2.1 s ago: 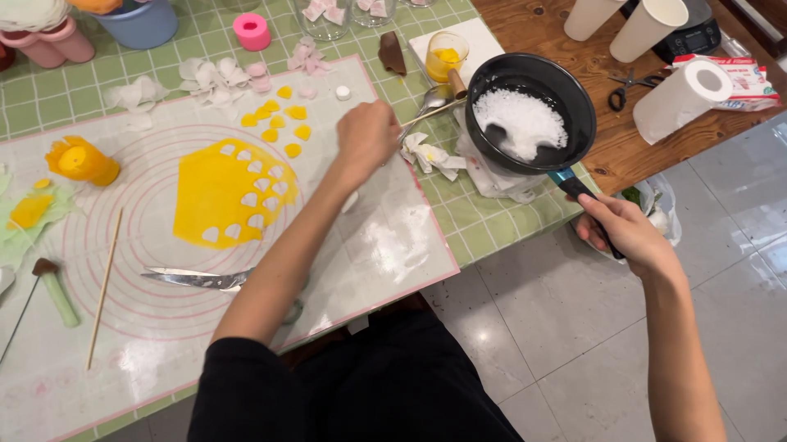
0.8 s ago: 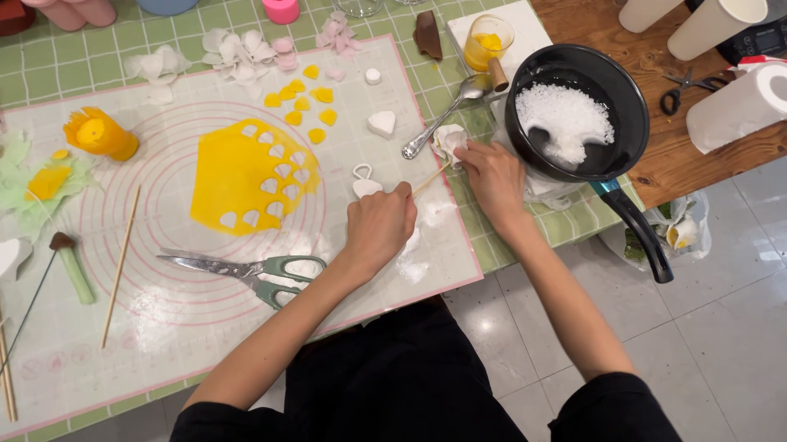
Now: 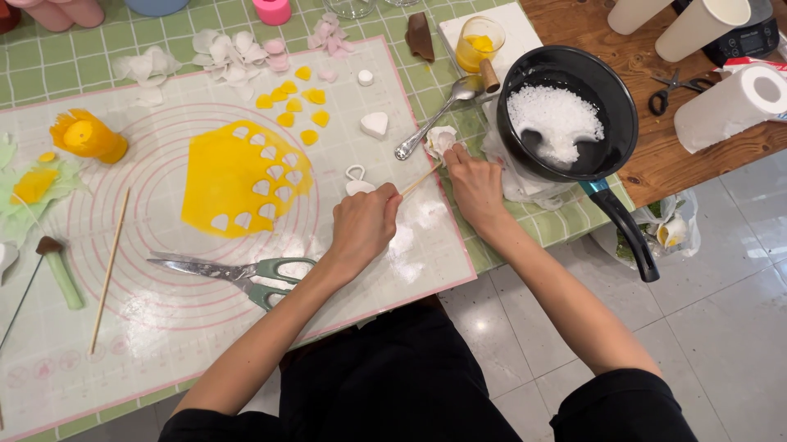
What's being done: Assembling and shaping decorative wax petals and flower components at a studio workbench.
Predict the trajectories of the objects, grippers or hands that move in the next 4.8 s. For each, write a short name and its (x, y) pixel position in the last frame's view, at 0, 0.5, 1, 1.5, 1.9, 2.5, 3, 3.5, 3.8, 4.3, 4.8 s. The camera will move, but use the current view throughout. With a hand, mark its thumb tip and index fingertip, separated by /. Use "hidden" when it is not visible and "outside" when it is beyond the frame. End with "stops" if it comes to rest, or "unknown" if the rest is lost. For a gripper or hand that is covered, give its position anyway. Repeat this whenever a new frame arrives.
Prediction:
thin wooden skewer: (417, 182) (415, 181) (411, 185) (398, 173) (413, 170) (411, 175) (409, 176) (383, 171) (400, 147) (435, 136) (524, 12)
left hand: (397, 198)/(392, 202) (390, 199)/(387, 204) (383, 205)/(380, 209) (362, 200)/(363, 209) (394, 186)/(388, 192) (397, 194)/(391, 194) (391, 198)/(385, 199) (335, 204)/(331, 206) (337, 179)/(351, 190) (393, 119)/(404, 124) outside
right hand: (459, 168)/(454, 160) (460, 167)/(453, 161) (461, 165)/(452, 162) (455, 159)/(449, 153) (457, 154)/(454, 146) (439, 149)/(444, 140) (439, 146)/(443, 140) (441, 148)/(442, 138) (441, 152)/(441, 132) (496, 152)/(469, 149) (595, 187)/(609, 161)

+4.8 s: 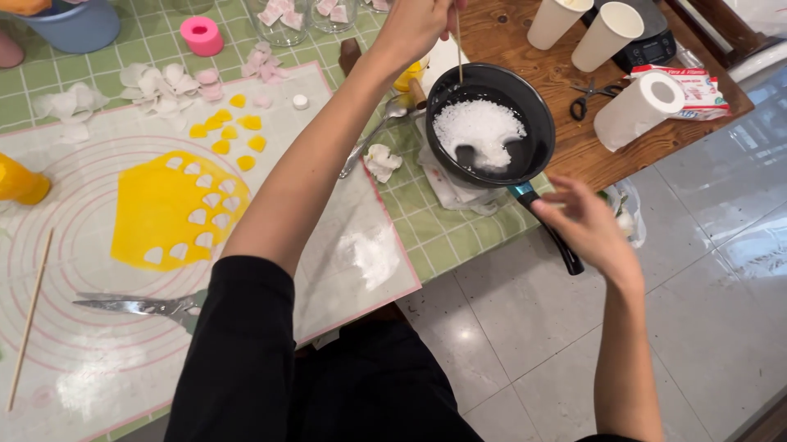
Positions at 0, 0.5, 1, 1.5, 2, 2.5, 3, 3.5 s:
thin wooden skewer: (459, 44) (455, 53) (468, 69) (484, 88) (500, 117) (489, 123) (477, 86) (454, 105)
left hand: outside/(456, 9) (467, 4)/(460, 23) (482, 46)/(473, 54) (499, 56)/(496, 65) (520, 86)/(508, 95) (519, 75)/(506, 84) (465, 36)/(467, 64) (441, 60)/(446, 82)
right hand: (541, 200)/(553, 175) (533, 206)/(536, 195) stops

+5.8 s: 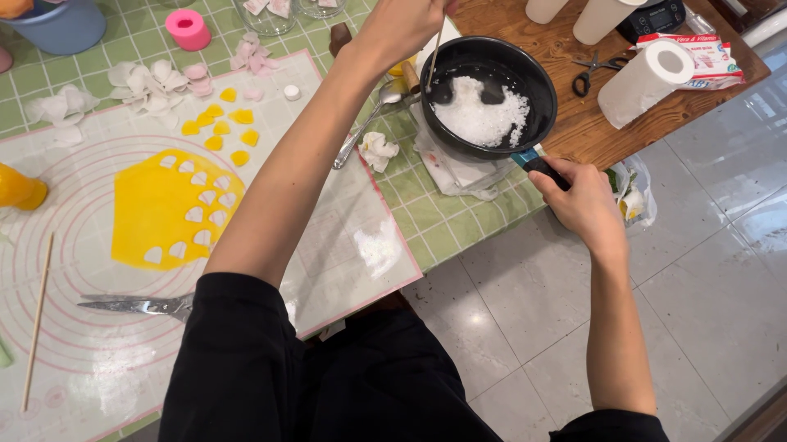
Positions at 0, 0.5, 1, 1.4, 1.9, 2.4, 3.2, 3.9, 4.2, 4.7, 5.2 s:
thin wooden skewer: (435, 52) (439, 46) hidden hidden hidden hidden (449, 100) (421, 86) (420, 87) (430, 92) (441, 98)
left hand: outside/(444, 6) outside/(445, 6) (439, 105)/(462, 100) (463, 83)/(467, 79) (475, 139)/(478, 141) (466, 125)/(469, 122) (430, 86)/(422, 97) (406, 70)/(399, 84) (415, 89)/(409, 89) (444, 111)/(442, 111) (442, 103)/(432, 107)

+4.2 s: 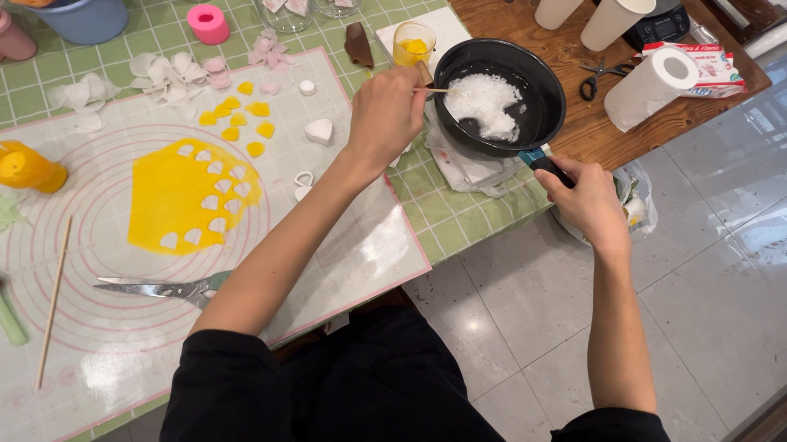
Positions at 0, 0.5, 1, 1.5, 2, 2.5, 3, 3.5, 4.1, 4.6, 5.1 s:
black saucepan with white wax pellets: (499, 98) (500, 97) (498, 99) (501, 97) (503, 96) (513, 96) (517, 97) (514, 106) stops
thin wooden skewer: (428, 90) (438, 95) (449, 101) (436, 83) (443, 101) (393, 100) (388, 183) (404, 189) (405, 186) (400, 183) (412, 191)
left hand: (423, 92)/(417, 92) (452, 113)/(450, 113) (449, 106)/(439, 110) (430, 76)/(420, 83) (435, 92)/(427, 92) (378, 109)/(370, 113) (389, 224)/(392, 215) (423, 233)/(422, 227) (432, 241)/(432, 227) (387, 192)/(386, 169) (348, 183)/(358, 170)
right hand: (540, 173)/(547, 162) (540, 173)/(545, 163) (540, 173)/(546, 164) (541, 172)/(547, 164) (542, 172)/(548, 163) (555, 173)/(561, 162) (554, 174)/(560, 164) (556, 175)/(586, 152) (411, 196)/(416, 183) (419, 191)/(416, 186) (426, 186)/(427, 163)

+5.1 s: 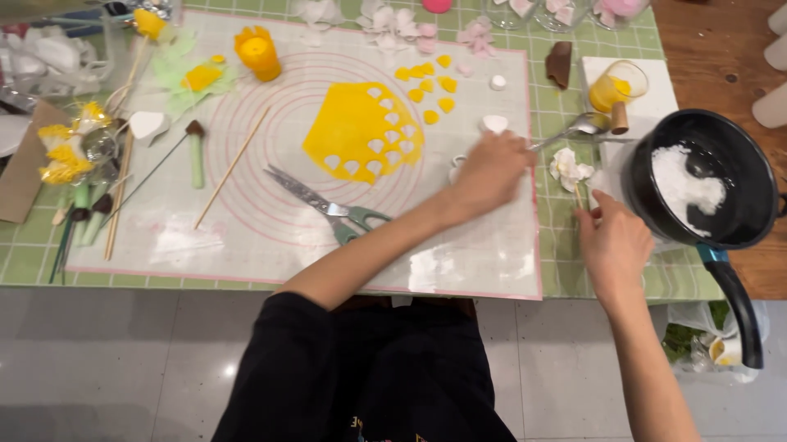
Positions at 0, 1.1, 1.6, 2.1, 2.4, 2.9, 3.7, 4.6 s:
small white petal outline cutter: (457, 162) (462, 117) (360, 115) (319, 132) (325, 138) (325, 140) (323, 139) (319, 138)
left hand: (508, 177)/(524, 169) (285, 112)/(290, 103) (348, 107)/(348, 106) (310, 123)/(306, 122) (314, 128)/(309, 127) (316, 128)/(311, 126) (320, 142)/(314, 135) (317, 138)/(311, 133)
right hand: (580, 213)/(592, 192) (460, 135)/(460, 116) (372, 128)/(368, 104) (328, 130)/(327, 124) (328, 136)/(330, 126) (325, 138)/(328, 128) (329, 140)/(330, 136) (323, 137)/(326, 134)

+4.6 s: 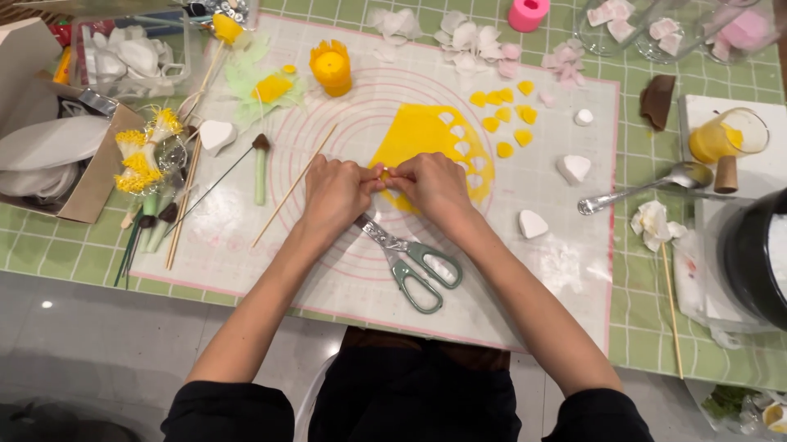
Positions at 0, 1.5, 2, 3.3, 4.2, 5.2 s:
small white petal outline cutter: (384, 173) (376, 165) (384, 175) (384, 180) (383, 177) (367, 166)
left hand: (384, 180)/(378, 173) (375, 166)/(373, 155) (381, 174)/(382, 162) (385, 184)/(380, 173) (386, 182)/(381, 170) (369, 169)/(377, 160)
right hand: (390, 179)/(393, 175) (409, 191)/(407, 172) (413, 195)/(410, 178) (408, 196)/(394, 188) (406, 202)/(393, 186) (413, 199)/(395, 174)

